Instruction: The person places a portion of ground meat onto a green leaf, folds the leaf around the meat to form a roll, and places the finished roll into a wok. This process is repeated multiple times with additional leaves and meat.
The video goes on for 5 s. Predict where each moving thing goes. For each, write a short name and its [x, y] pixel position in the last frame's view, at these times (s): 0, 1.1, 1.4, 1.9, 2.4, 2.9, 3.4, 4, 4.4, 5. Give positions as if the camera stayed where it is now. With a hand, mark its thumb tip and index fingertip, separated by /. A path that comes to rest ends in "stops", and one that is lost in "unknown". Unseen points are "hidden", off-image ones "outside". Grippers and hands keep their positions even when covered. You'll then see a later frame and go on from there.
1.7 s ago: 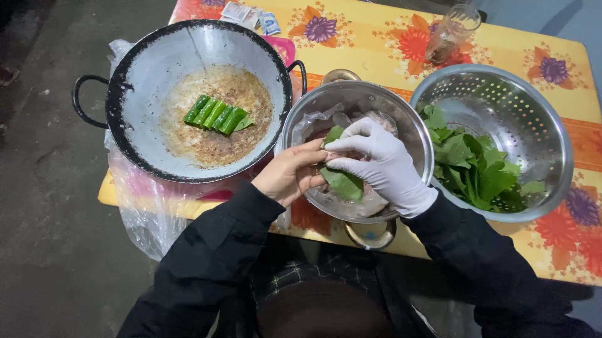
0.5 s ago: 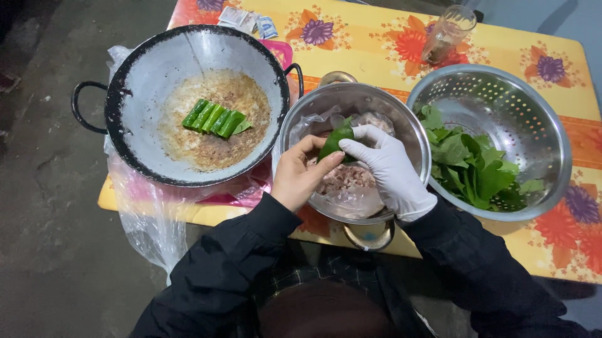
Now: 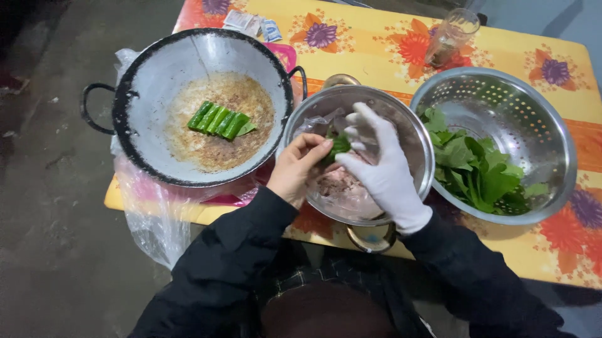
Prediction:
green leaf wrap: [338, 146] [266, 123] [258, 113] [251, 118] [249, 123] [248, 127] stops
green leaf wrap: hidden hidden hidden hidden hidden [507, 175] [563, 123] outside [411, 119] [301, 139]
left hand: [333, 140]/[328, 139] [265, 121]/[255, 118] [256, 114]/[247, 112] [251, 120]/[245, 114] [249, 123]/[243, 118] [263, 119]/[254, 102] [371, 116]/[373, 98] [480, 179]/[464, 164] [403, 116]/[409, 95] [292, 143]/[289, 133]
right hand: [332, 156]/[359, 101] [362, 153]/[381, 99] [367, 153]/[386, 102] [378, 153]/[398, 108] [494, 140]/[504, 108] [531, 153]/[534, 170] [591, 133]/[601, 121] outside [441, 127]/[449, 95] [326, 162]/[323, 147]

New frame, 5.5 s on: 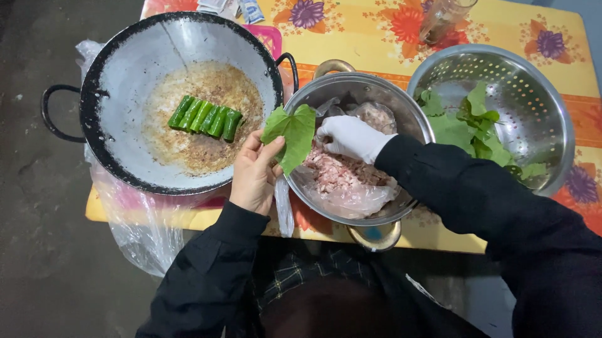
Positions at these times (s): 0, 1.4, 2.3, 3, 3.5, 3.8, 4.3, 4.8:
green leaf wrap: [291, 134] [345, 163] [340, 173] [339, 172] [322, 158] [332, 167] [337, 171] [342, 169]
portion of ground meat: [322, 144] [336, 143] [341, 155] [338, 154] [324, 148] [330, 150] [328, 151] [335, 150]
left hand: [282, 139]/[276, 131] [337, 146]/[336, 131] [336, 161]/[337, 143] [349, 154]/[342, 141] [312, 133]/[318, 135] [325, 158]/[325, 140] [330, 154]/[332, 138] [326, 153]/[337, 138]
right hand: [326, 147]/[321, 142] [337, 158]/[341, 137] [342, 177]/[336, 133] [354, 158]/[352, 141] [369, 164]/[366, 149] [344, 162]/[343, 135] [331, 161]/[331, 142] [341, 159]/[339, 140]

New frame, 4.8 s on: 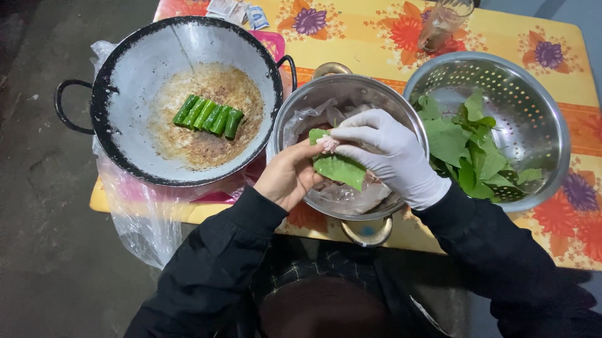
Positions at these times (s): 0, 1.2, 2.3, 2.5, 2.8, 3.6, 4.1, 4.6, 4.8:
green leaf wrap: [336, 162] [322, 156] [327, 166] [330, 162] [335, 169] [334, 168] [337, 166] [336, 167] [333, 160]
left hand: [322, 147]/[333, 135] [299, 146]/[311, 135] [337, 155]/[331, 135] [332, 158]/[329, 132] [327, 160]/[333, 136] [338, 152]/[335, 134] [328, 151]/[335, 133] [329, 153]/[336, 131] [327, 149]/[330, 126]
right hand: [334, 151]/[332, 131] [369, 164]/[352, 154] [352, 143]/[348, 129] [356, 158]/[354, 142] [338, 158]/[337, 143] [339, 153]/[337, 138] [350, 149]/[348, 137] [348, 151]/[347, 128] [346, 174]/[343, 124]

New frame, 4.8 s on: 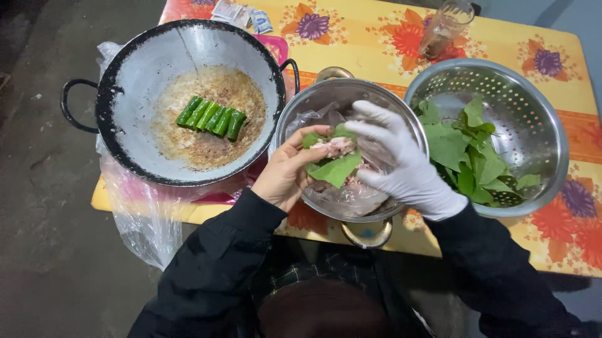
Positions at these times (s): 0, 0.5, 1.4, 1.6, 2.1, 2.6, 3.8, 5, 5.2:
green leaf wrap: [333, 162] [333, 140] [340, 138] [344, 137] [335, 138] [332, 147] [187, 107] [178, 111] [178, 111]
green leaf wrap: [446, 146] [446, 146] [446, 146] [446, 146] [446, 146] [446, 146] [446, 146] [363, 121] [312, 125]
left hand: [328, 152]/[331, 129] [346, 154]/[339, 135] [345, 151]/[337, 141] [339, 150]/[332, 143] [335, 149]/[330, 137] [335, 153]/[323, 128] [177, 110]/[176, 108] [380, 109]/[369, 92] [321, 113]/[314, 102]
right hand: [346, 176]/[344, 127] [341, 137]/[350, 130] [348, 134]/[355, 121] [340, 142]/[351, 126] [334, 136]/[343, 130] [331, 145]/[341, 129] [352, 170]/[348, 160] [407, 99]/[401, 85] [350, 191]/[335, 138]

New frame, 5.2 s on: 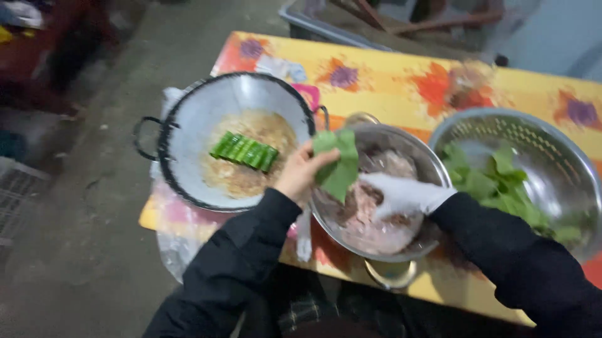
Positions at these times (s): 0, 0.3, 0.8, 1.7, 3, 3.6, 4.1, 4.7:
green leaf wrap: [337, 161] [333, 172] [332, 169] [362, 198] [356, 202] [353, 199] [354, 200] [348, 195]
portion of ground meat: hidden hidden hidden [362, 178] [347, 177] stops
left hand: [344, 151]/[338, 141] [332, 160]/[327, 148] [333, 158]/[328, 147] [353, 185]/[359, 166] [341, 172]/[346, 169] [332, 175]/[340, 170] [353, 184]/[345, 169] [333, 174]/[336, 163]
right hand: [370, 226]/[357, 174] [372, 233]/[353, 179] [378, 208]/[375, 188] [355, 184]/[349, 162] [334, 190]/[332, 169] [347, 191]/[344, 164] [349, 185]/[348, 171] [395, 191]/[369, 172]

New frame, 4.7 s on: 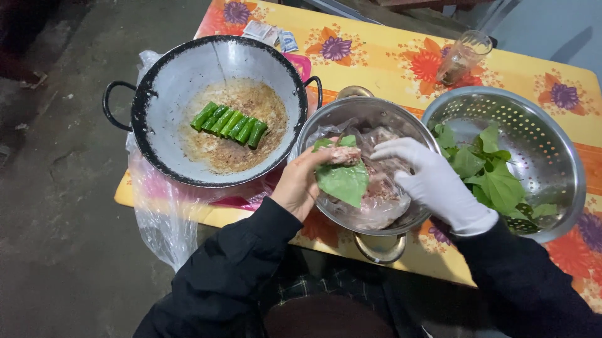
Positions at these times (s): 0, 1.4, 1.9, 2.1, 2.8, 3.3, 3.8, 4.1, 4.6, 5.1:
green leaf wrap: [341, 175] [349, 188] [349, 190] [350, 190] [354, 184] [357, 189] [346, 183] [346, 177] [349, 177] [350, 149]
portion of ground meat: [342, 155] [346, 164] [342, 163] [347, 164] [355, 162] [355, 165] [355, 164] [348, 160] hidden hidden
left hand: [332, 152]/[334, 141] [348, 163]/[346, 150] [349, 164]/[348, 153] [347, 164]/[347, 151] [337, 158]/[350, 142] [348, 168]/[354, 152] [347, 161]/[349, 152] [351, 165]/[350, 152] [353, 164]/[352, 152] [357, 164]/[354, 156]
right hand: [399, 171]/[371, 150] [349, 181]/[347, 151] [345, 180]/[345, 158] [351, 178]/[354, 154] [359, 171]/[375, 148] [356, 171]/[362, 148] [372, 163]/[358, 153] [348, 184]/[349, 171] [352, 174]/[355, 164] [352, 154]/[361, 141]

